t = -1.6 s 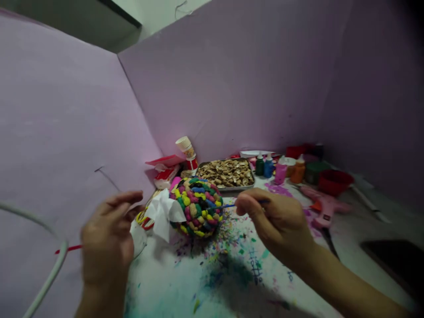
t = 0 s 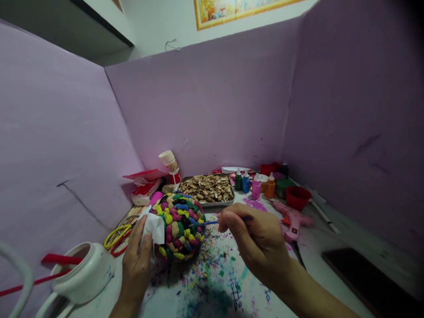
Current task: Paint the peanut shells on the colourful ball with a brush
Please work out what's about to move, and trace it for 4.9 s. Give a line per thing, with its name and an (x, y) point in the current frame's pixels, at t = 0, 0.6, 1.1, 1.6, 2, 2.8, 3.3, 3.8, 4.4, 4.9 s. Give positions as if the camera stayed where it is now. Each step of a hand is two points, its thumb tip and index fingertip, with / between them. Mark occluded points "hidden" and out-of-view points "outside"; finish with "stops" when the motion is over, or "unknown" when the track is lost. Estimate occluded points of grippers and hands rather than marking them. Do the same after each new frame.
colourful peanut shell ball: (178, 227) (167, 222) (165, 222) (170, 223) (174, 220) (171, 223) (173, 222) (171, 222) (169, 226) (167, 225)
blue paintbrush: (219, 222) (208, 218) (204, 216) (210, 213) (215, 212) (235, 189) (256, 212) (257, 211) (203, 226) (195, 232)
white tissue: (154, 227) (139, 226) (136, 224) (147, 211) (155, 207) (155, 215) (151, 213) (153, 213) stops
left hand: (148, 233)/(146, 218) (134, 226)/(137, 216) (138, 227)/(139, 217) (139, 229)/(140, 220) (150, 228)/(148, 219) (148, 230)/(147, 227) (144, 230)/(142, 228) (142, 229)/(142, 231) (145, 228)/(146, 229) (145, 228)/(148, 229)
right hand: (222, 212)/(219, 231) (216, 206)/(207, 197) (194, 242)/(187, 242) (199, 229)/(196, 233) (203, 224)/(199, 220) (238, 190)/(229, 186) (244, 195)/(257, 216) (248, 191)/(263, 212) (219, 226)/(210, 238) (205, 241)/(194, 244)

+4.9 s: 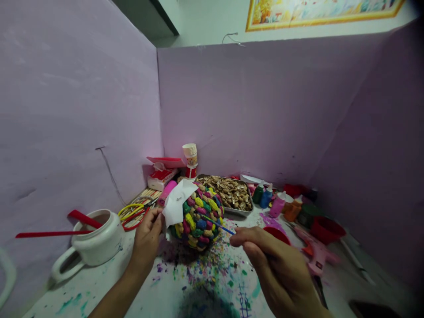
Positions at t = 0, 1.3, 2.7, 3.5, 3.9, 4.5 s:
blue paintbrush: (233, 233) (236, 234) (243, 230) (242, 232) (246, 235) (244, 232)
white tissue: (178, 202) (165, 213) (170, 207) stops
left hand: (167, 212)/(165, 213) (160, 211)/(153, 222) (173, 233)/(172, 208) stops
right hand: (245, 246)/(234, 246) (248, 241)/(237, 248) (259, 236)/(245, 244) (253, 243)/(242, 246) (260, 243)/(252, 252) (260, 242)/(249, 248)

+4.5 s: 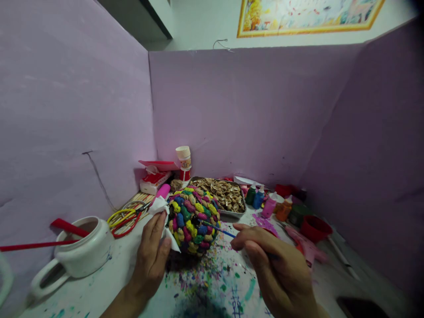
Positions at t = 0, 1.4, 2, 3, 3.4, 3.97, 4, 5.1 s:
blue paintbrush: (233, 236) (235, 234) (236, 233) (238, 233) stops
right hand: (247, 246)/(237, 252) (249, 238)/(238, 251) (251, 237)/(240, 248) (249, 238)/(239, 250) (254, 236)/(247, 250) (251, 236)/(244, 249) stops

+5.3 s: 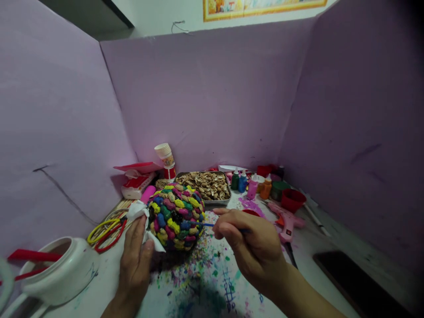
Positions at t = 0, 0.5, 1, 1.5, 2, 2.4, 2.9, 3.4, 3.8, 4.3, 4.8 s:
blue paintbrush: (213, 225) (212, 225) (211, 226) (201, 237) (201, 238) (206, 235) (206, 232) (214, 223) (213, 231) (208, 232) (208, 232)
white tissue: (139, 213) (139, 213) (140, 213) (143, 214) (142, 214) (142, 214) (143, 215) (145, 215) (146, 215) stops
left hand: (147, 239)/(142, 216) (148, 240)/(144, 217) (150, 242)/(145, 217) (152, 244)/(146, 218) (152, 243)/(147, 218) (151, 243)/(146, 218) (153, 245)/(148, 219) (153, 246)/(149, 219) (155, 248)/(151, 221) stops
right hand: (221, 226)/(216, 242) (221, 224)/(217, 240) (220, 224)/(217, 241) (209, 247)/(205, 258) (208, 249)/(206, 259) (216, 239)/(210, 254) (219, 236)/(211, 249) (227, 219)/(222, 238) (219, 228)/(216, 242) (211, 242)/(215, 247) (212, 242)/(214, 246)

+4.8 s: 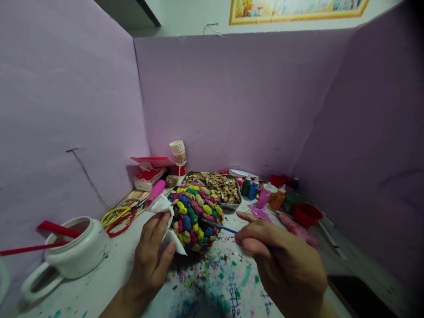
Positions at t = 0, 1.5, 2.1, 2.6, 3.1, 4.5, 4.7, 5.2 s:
colourful peanut shell ball: (195, 218) (190, 214) (187, 213) (182, 209) (171, 206) stops
blue paintbrush: (235, 232) (245, 231) (252, 189) (233, 200) hidden (299, 203) (299, 199) (255, 211)
white tissue: (163, 208) (156, 204) (153, 204) (143, 201) (139, 202) (137, 215) (138, 217) (138, 207)
left hand: (168, 240)/(168, 213) (163, 236)/(161, 211) (160, 232)/(157, 208) (148, 223)/(146, 203) (142, 221)/(145, 204) (141, 230)/(147, 212) (141, 231)/(147, 217) (143, 230)/(149, 215)
right hand: (243, 243)/(238, 247) (255, 234)/(243, 247) (260, 207)/(249, 193) (228, 218)/(217, 212) unknown

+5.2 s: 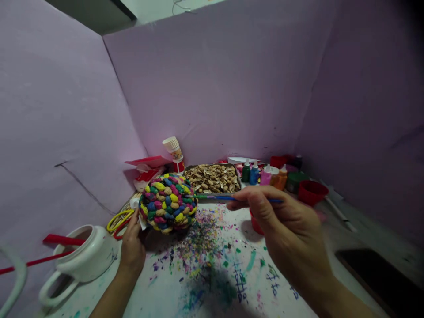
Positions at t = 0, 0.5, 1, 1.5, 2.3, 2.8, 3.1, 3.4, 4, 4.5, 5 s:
blue paintbrush: (237, 199) (228, 201) (229, 201) (224, 202) (210, 208) (208, 211) (208, 211) (209, 209) (208, 212) (207, 214) (210, 211)
left hand: (146, 230)/(150, 215) (148, 232)/(150, 218) (148, 223)/(149, 212) (147, 234)/(150, 220) (143, 219)/(150, 210) (144, 221)/(147, 207) (141, 220)/(146, 207) (142, 218)/(147, 206) (141, 217)/(144, 205) (142, 219)/(146, 205) (142, 220)/(149, 207)
right hand: (246, 190)/(236, 201) (241, 196)/(228, 202) (240, 196)/(228, 202) (235, 196)/(226, 207) (220, 209)/(210, 213) (218, 212)/(208, 217) (218, 212)/(208, 218) (219, 210)/(210, 217) (219, 212)/(209, 219) stops

